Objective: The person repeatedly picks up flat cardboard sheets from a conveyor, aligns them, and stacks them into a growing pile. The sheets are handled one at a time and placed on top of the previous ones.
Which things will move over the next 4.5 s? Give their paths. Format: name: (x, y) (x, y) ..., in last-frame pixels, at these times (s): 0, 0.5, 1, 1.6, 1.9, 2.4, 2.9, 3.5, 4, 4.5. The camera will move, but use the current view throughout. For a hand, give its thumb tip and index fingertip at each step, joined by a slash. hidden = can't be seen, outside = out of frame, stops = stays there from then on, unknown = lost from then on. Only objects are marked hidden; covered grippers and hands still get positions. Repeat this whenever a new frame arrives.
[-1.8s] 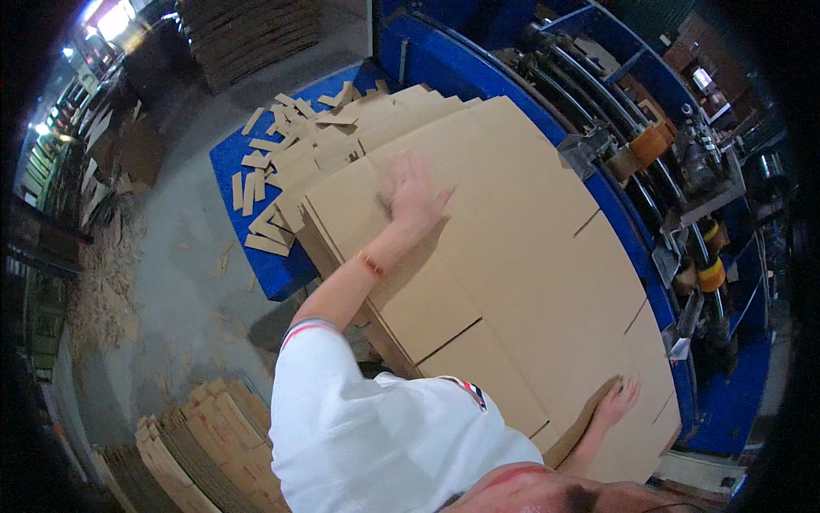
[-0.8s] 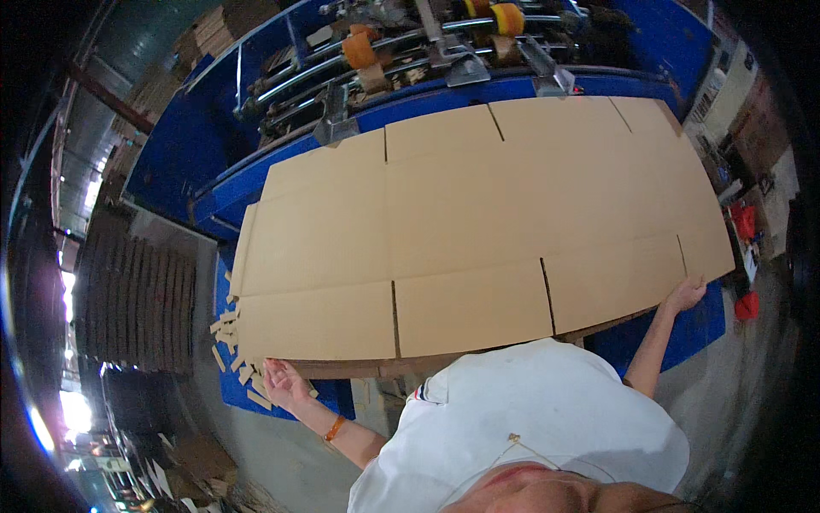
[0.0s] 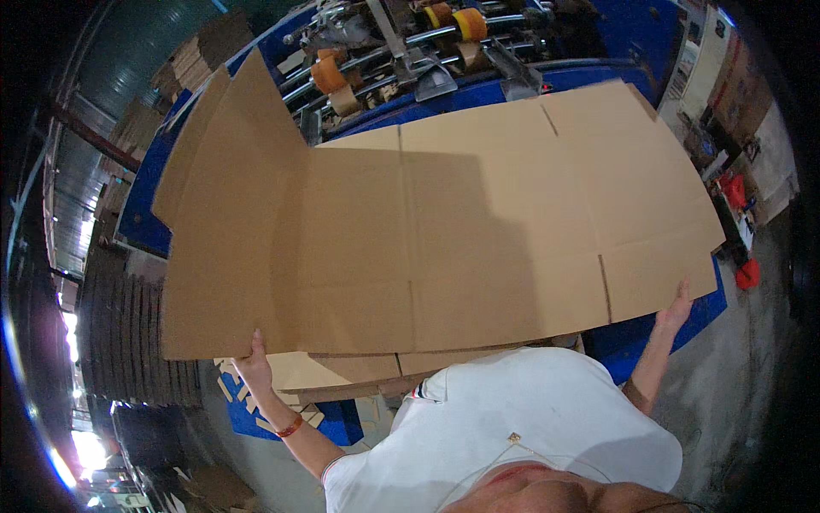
printed brown cardboard box blank: (429, 231) (435, 189) (451, 186) (385, 96) (385, 96) (385, 96) (385, 96) hidden hidden hidden
printed brown cardboard box blank: hidden (471, 316) (471, 316) (471, 316) (431, 247) (440, 230) (433, 228) (437, 199) (452, 202) (445, 200)
left hand: (257, 333)/(244, 326) (351, 304)/(343, 281) (388, 294)/(411, 262) (345, 237)/(317, 217) (297, 363)/(275, 373) (265, 396)/(263, 390) (253, 342)/(237, 335) (351, 312)/(349, 285) (396, 323)/(419, 293) (400, 321)/(413, 284)
right hand: (689, 277)/(689, 269) (610, 209)/(614, 179) (529, 267)/(524, 231) (525, 179)/(522, 149) (631, 224)/(640, 205) (677, 242)/(696, 245) (711, 273)/(705, 268) (601, 223)/(601, 197) (548, 274)/(540, 252) (554, 242)/(546, 224)

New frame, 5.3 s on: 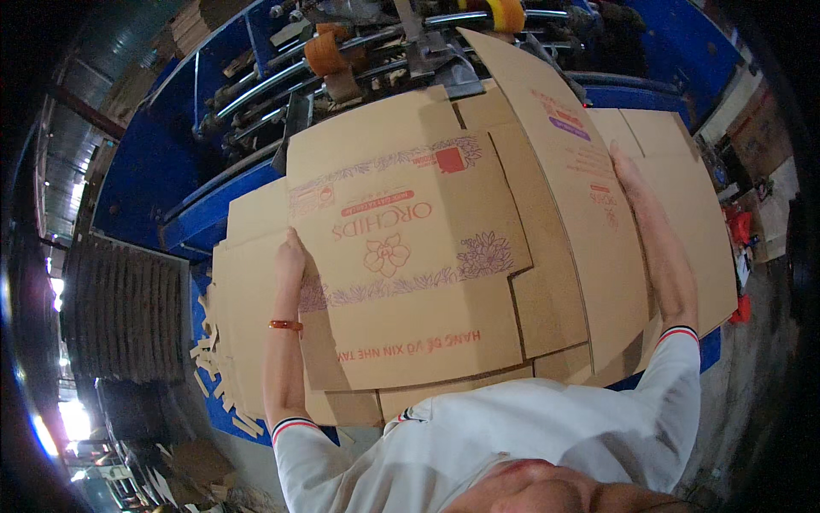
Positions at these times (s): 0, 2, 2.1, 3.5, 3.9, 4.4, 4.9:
printed brown cardboard box blank: (461, 237) (425, 155) (414, 139) (399, 85) (399, 85) hidden hidden
printed brown cardboard box blank: (462, 393) (462, 393) (462, 393) (422, 309) (419, 274) (418, 299) (438, 270)
left hand: (292, 227)/(293, 245) (410, 234)/(407, 204) (402, 229)/(395, 200) (200, 439)/(190, 403) (235, 394)/(216, 370) (166, 362)/(151, 338) (271, 354)/(263, 343)
right hand: (611, 142)/(596, 154) (516, 206)/(517, 168) (514, 196)/(516, 159) (629, 310)/(646, 292) (713, 337)/(706, 333) (724, 323)/(722, 314) (636, 329)/(651, 308)

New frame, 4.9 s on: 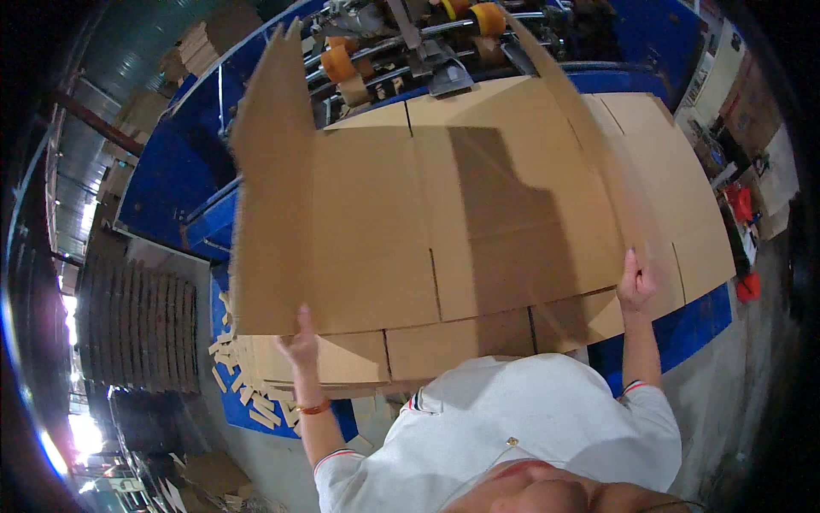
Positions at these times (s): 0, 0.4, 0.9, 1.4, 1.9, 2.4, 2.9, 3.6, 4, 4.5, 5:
printed brown cardboard box blank: (442, 212) (448, 203) (464, 191) (458, 182) (435, 120) (399, 78) (399, 78) (399, 78) (399, 78) hidden hidden
printed brown cardboard box blank: (461, 336) (461, 336) (461, 336) (461, 336) (461, 336) (461, 336) (434, 240) (439, 236) (441, 223) (459, 198) (458, 191)
left hand: (296, 311)/(289, 301) (345, 320)/(331, 297) (414, 324)/(437, 294) (393, 308)/(416, 278) (370, 210)/(386, 181) (266, 297)/(254, 301) (237, 293)/(223, 305) (270, 382)/(261, 361) (248, 332)/(237, 324) (357, 317)/(352, 293) (394, 306)/(417, 272)
right hand: (629, 263)/(638, 240) (606, 265)/(597, 252) (562, 285)/(550, 264) (547, 275)/(535, 256) (515, 166)/(501, 151) (548, 152)/(546, 137) (558, 168)/(557, 157) (689, 277)/(699, 275) (697, 290)/(693, 280) (611, 232)/(615, 206) (542, 273)/(533, 247)

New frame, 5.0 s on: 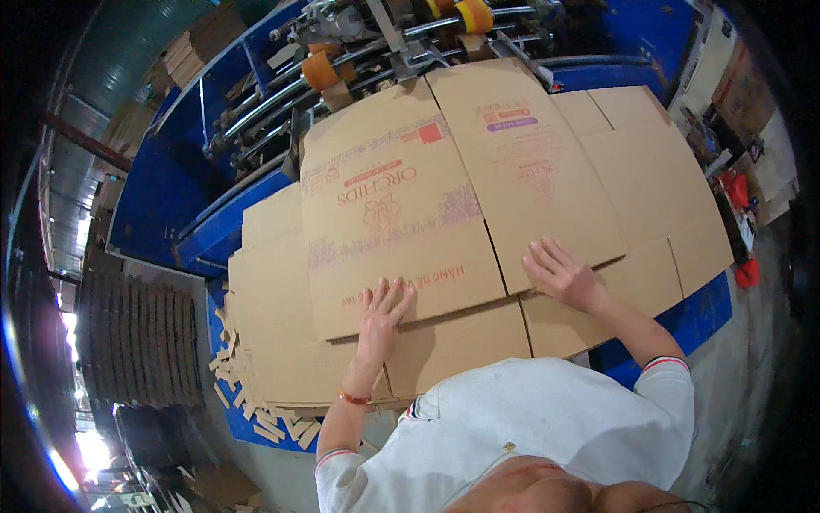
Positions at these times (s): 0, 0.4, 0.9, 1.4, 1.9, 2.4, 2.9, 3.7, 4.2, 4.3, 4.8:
printed brown cardboard box blank: (448, 205) (420, 140) (384, 81) (384, 81) (384, 81) (384, 81) hidden hidden hidden hidden hidden
printed brown cardboard box blank: (461, 336) (461, 336) (441, 245) (418, 257) (427, 253) (426, 248) (446, 220) (427, 129) (383, 86) stops
left hand: (389, 322)/(410, 287) (370, 222)/(379, 191) (253, 319)/(244, 331) (211, 330)/(202, 338) (288, 401)/(259, 387) (252, 350)/(245, 347) (392, 341)/(406, 310) (369, 220)/(374, 190) (259, 319)/(254, 326) (258, 315)/(253, 324) (244, 315)/(238, 330)
right hand: (540, 283)/(529, 258) (501, 179)/(494, 150) (567, 203)/(567, 184) (574, 206)/(574, 189) (692, 275)/(694, 275) (708, 292)/(705, 279) (582, 279)/(582, 251) (494, 174)/(491, 146) (557, 205)/(556, 185) (557, 201)/(555, 183) (563, 199)/(561, 184)

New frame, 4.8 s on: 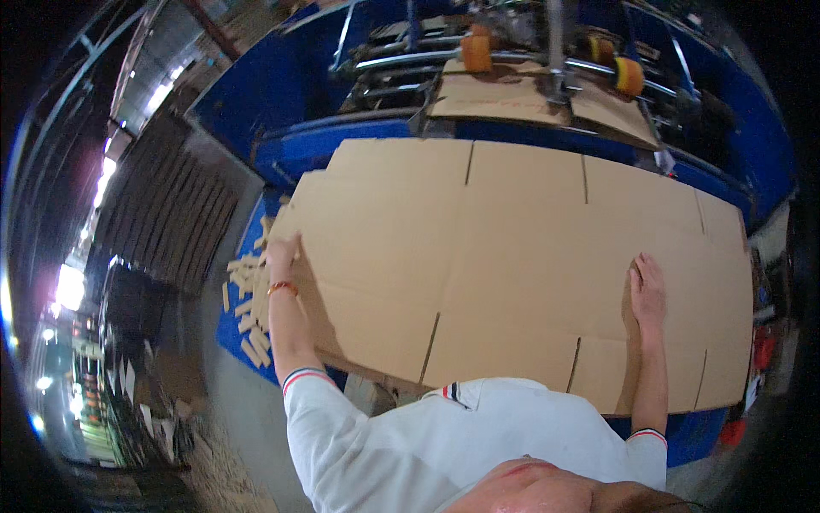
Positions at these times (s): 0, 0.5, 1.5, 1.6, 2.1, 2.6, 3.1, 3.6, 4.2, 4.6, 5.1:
printed brown cardboard box blank: (519, 256) (517, 257) (535, 245) (541, 248) (552, 232) (548, 174) (544, 97) (544, 97) (544, 97) (544, 97) hidden
printed brown cardboard box blank: hidden hidden hidden (494, 363) (494, 363) (494, 363) (494, 363) (508, 271) (519, 272) (512, 246) (535, 235)
left hand: (298, 236)/(283, 246) (252, 212)/(241, 213) (319, 276)/(308, 263) (338, 277)/(331, 266) (429, 321)/(467, 298) (462, 227)/(487, 208) (316, 244)/(296, 241) (287, 234)/(266, 245) (215, 318)/(222, 274) (278, 267)/(266, 251) (346, 273)/(341, 264)
right hand: (636, 273)/(640, 259) (633, 292)/(639, 276) (698, 400)/(703, 392) (682, 370)/(694, 363) (592, 347)/(590, 330) (613, 253)/(603, 229) (630, 272)/(635, 255) (638, 271)/(640, 257) (677, 367)/(690, 363) (702, 414)/(700, 404) (679, 344)/(693, 329)

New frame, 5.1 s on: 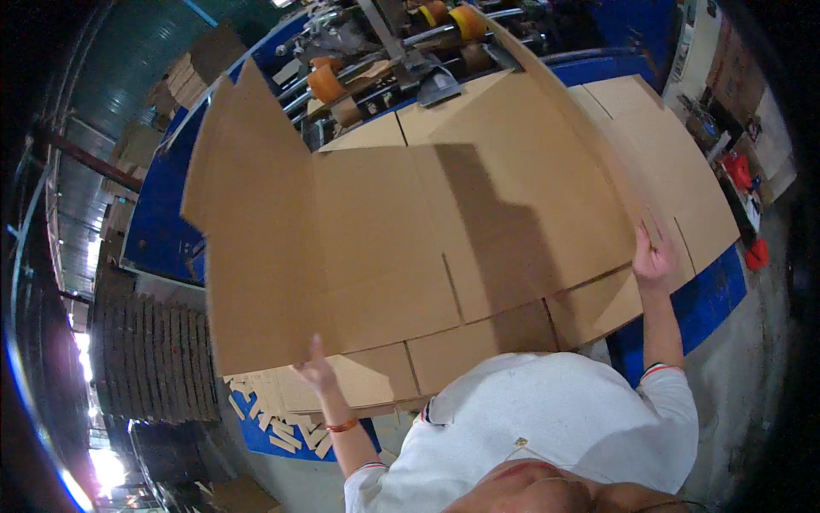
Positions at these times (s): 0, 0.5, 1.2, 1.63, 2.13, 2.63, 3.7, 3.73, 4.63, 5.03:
printed brown cardboard box blank: (442, 218) (464, 209) (429, 130) (400, 89) (400, 89) (400, 89) hidden hidden hidden hidden
printed brown cardboard box blank: (480, 336) (480, 336) (480, 336) (459, 250) (431, 261) (449, 250) (458, 213) (459, 219) (464, 207) (461, 208)
left hand: (307, 336)/(299, 330) (417, 335)/(434, 305) (370, 216)/(368, 189) (273, 330)/(264, 337) (233, 321)/(217, 328) (274, 414)/(251, 391) (402, 333)/(411, 303) (409, 335)/(423, 305) (312, 218)/(323, 234) (312, 224)/(315, 243)
right hand: (642, 231)/(647, 209) (561, 285)/(553, 260) (510, 162)/(502, 139) (563, 211)/(555, 192) (564, 211)/(559, 196) (644, 258)/(653, 241) (588, 272)/(578, 254) (572, 281)/(561, 265) (598, 119)/(589, 133) (582, 112)/(573, 122)

